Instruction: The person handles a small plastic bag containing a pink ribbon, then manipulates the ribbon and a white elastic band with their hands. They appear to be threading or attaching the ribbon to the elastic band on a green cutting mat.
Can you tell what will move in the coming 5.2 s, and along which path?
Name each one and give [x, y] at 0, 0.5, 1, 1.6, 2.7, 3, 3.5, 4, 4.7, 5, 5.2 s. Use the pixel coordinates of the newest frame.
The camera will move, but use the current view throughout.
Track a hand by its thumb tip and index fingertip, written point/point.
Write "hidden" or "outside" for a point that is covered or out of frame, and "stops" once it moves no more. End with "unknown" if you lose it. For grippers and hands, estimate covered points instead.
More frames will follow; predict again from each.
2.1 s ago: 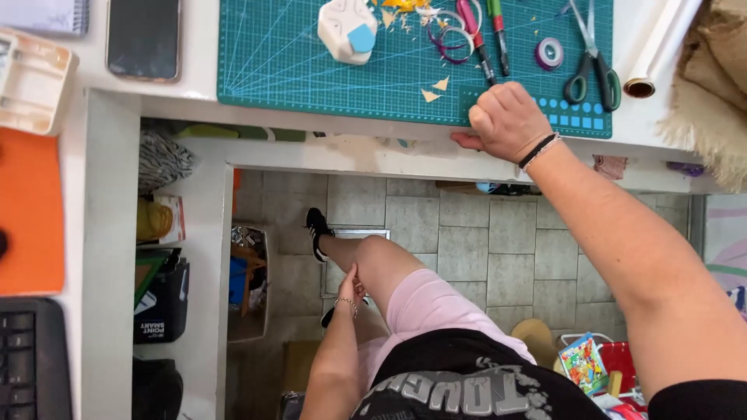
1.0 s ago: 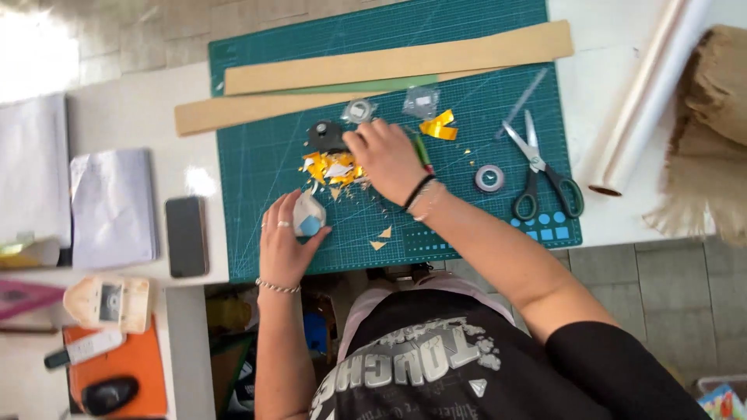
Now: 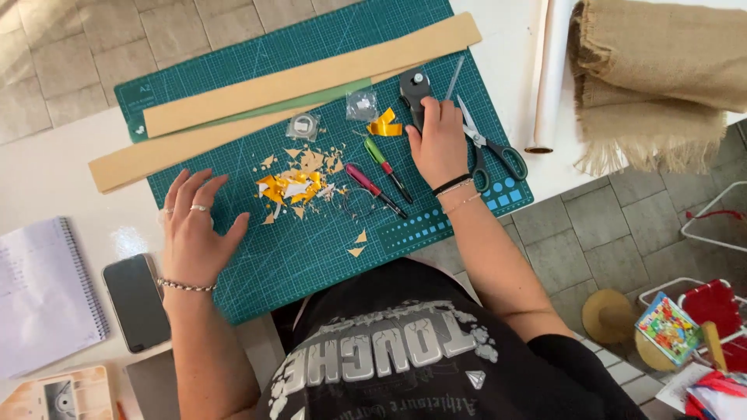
pink ribbon roll: [445, 163] [445, 163] [445, 163] [435, 178] [384, 190] [373, 206] [400, 225] [398, 222] [400, 261] [385, 266] [377, 264]
small clear plastic bag: [362, 105] [362, 105] [362, 105] [360, 102] [371, 137] [357, 168] [366, 204] [365, 227] [367, 237] [358, 246] [355, 248]
left hand: [244, 219]/[223, 181] [353, 243]/[351, 218] [354, 244]/[353, 232] [351, 130]/[350, 103] [357, 143]/[362, 146] [346, 168]/[352, 170] [340, 196]/[349, 203] [350, 253]/[360, 175] [369, 256]/[374, 202] [357, 255]/[374, 215] [347, 253]/[366, 226]
right hand: [412, 126]/[425, 102] [396, 178]/[397, 169] [430, 202]/[433, 197] [433, 184]/[440, 186] [389, 200]/[390, 196] [381, 219]/[381, 215] [422, 236]/[412, 232] [420, 235]/[411, 232] [417, 266]/[415, 265] [398, 275]/[397, 270] [390, 272]/[389, 271]

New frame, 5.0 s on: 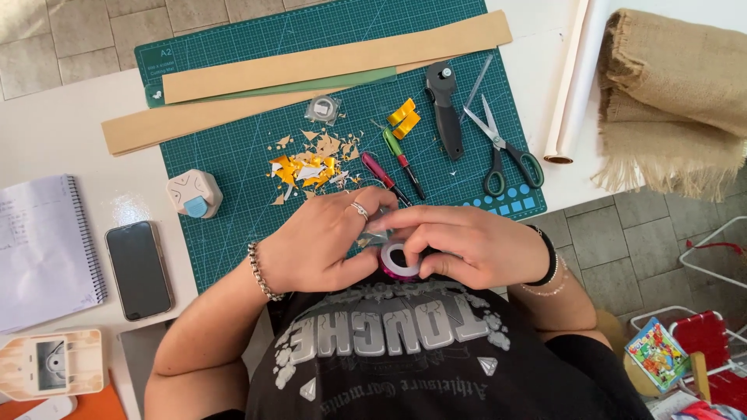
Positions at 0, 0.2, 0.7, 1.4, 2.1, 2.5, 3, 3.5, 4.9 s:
pink ribbon roll: [399, 260] [391, 258] [399, 261] [404, 222] [397, 222] [388, 217] [384, 210] [376, 202] [380, 213]
small clear plastic bag: [373, 237] [370, 239] [361, 234] [368, 227] [370, 224] [359, 219] [354, 215] [351, 211] [357, 215]
left hand: [375, 246]/[395, 208] [364, 243]/[386, 217] [377, 267]/[389, 215] [379, 261]/[384, 200] [386, 267]/[387, 194] [380, 228]/[367, 186] [372, 220]/[341, 191] [367, 212]/[332, 194] [369, 214]/[340, 192]
right hand: [416, 270]/[414, 265] [407, 267]/[405, 265] [414, 273]/[414, 267] [416, 238]/[415, 231] [407, 235]/[407, 226] [393, 228]/[397, 222] [405, 219]/[413, 184] [399, 201]/[394, 194] [403, 207]/[407, 201]

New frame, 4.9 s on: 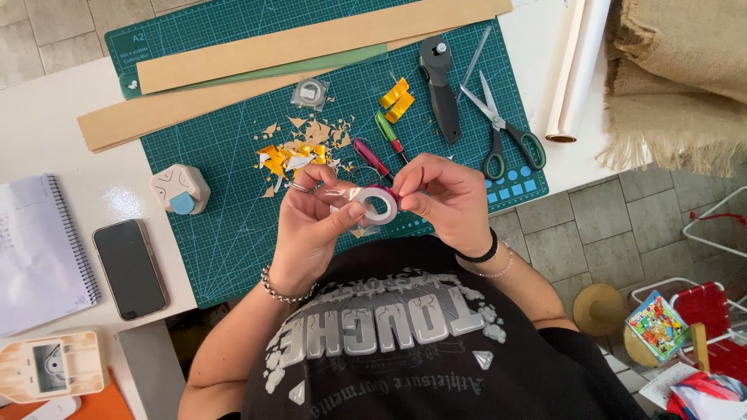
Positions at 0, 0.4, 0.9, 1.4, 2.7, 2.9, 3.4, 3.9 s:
pink ribbon roll: [375, 205] [376, 206] [374, 199] [384, 193] [383, 205] [379, 200] [371, 163] [377, 159]
small clear plastic bag: [350, 209] [346, 207] [346, 207] [358, 201] [361, 211] [355, 206] [376, 172] [381, 165]
left hand: [363, 207]/[331, 184] [365, 214]/[329, 188] [373, 211]/[331, 189] [373, 208]/[348, 182] [385, 214]/[378, 203] [382, 206]/[375, 194] [362, 213]/[351, 190] [364, 203]/[366, 178]
right hand: [399, 198]/[403, 192] [391, 200]/[392, 189] [389, 201]/[392, 193] [402, 190]/[405, 186] [396, 192]/[401, 204] [390, 188]/[396, 200] [398, 166]/[387, 148] [405, 159]/[391, 145]

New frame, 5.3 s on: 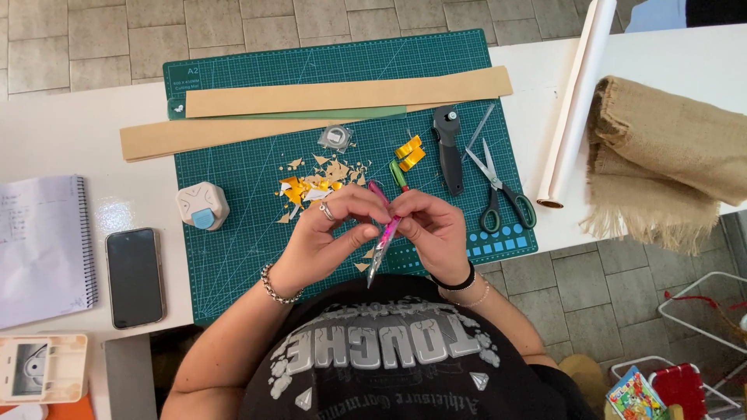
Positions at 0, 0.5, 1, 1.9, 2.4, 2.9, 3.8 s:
pink ribbon roll: [386, 233] [374, 243] [371, 244] [334, 245] [312, 220] [324, 223] [256, 250]
small clear plastic bag: [379, 253] [364, 249] [367, 245] [335, 241] [314, 221] [325, 224] [256, 250]
clear bag with silver ribbon roll: [335, 138] [335, 138] [335, 138] [335, 138] [336, 133] [336, 220] [257, 248]
left hand: [380, 225]/[389, 215] [384, 218]/[388, 219] [378, 212]/[382, 212] [337, 239]/[340, 235] [309, 226]/[285, 185] [311, 222]/[318, 213] [259, 245]/[248, 234]
right hand: [396, 220]/[397, 216] [392, 227]/[387, 227] [395, 225]/[398, 204] [371, 192]/[368, 180] [334, 144]/[334, 115] [337, 233]/[331, 205] [396, 243]/[398, 230]

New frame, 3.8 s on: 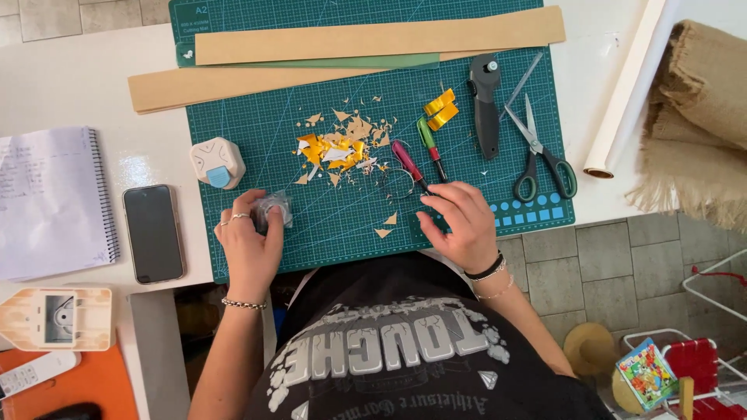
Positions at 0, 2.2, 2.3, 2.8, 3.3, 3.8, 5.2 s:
pink and black marker: [411, 167] [411, 167] [411, 167] [411, 167] [411, 167] [414, 174] [479, 180]
green and black marker: [432, 149] [432, 149] [432, 149] [432, 149] [432, 149] [417, 161] [479, 165]
curled pink ribbon strip: [396, 183] hidden [369, 192] [312, 233] [355, 204] [355, 196] [364, 196]
curled pink ribbon strip: hidden hidden hidden [459, 159] [383, 194] [383, 205] [383, 205]
left hand: [275, 209]/[263, 197] [340, 247]/[343, 232] [339, 238]/[341, 228] [297, 222]/[299, 227] [343, 215]/[338, 196] [357, 219]/[319, 174] [354, 207]/[348, 207]

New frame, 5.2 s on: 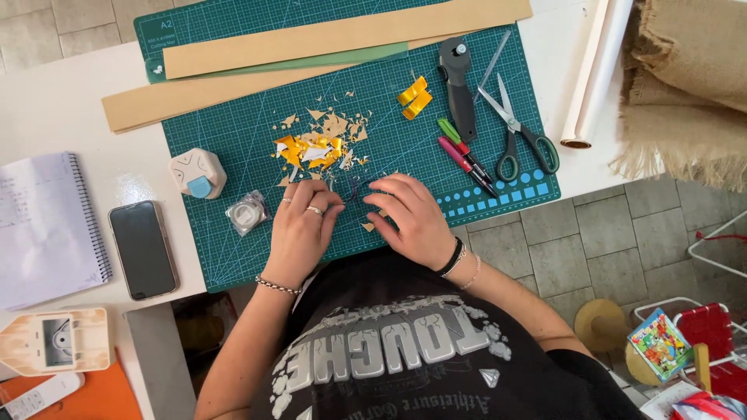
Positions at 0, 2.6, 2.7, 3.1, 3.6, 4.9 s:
curled pink ribbon strip: [350, 192] hidden hidden [541, 406] [450, 416] hidden
right hand: [368, 212]/[365, 200] [492, 349]/[479, 334] [519, 369]/[510, 362] [534, 386]/[528, 388] [442, 403]/[447, 404] [417, 344]/[413, 339]

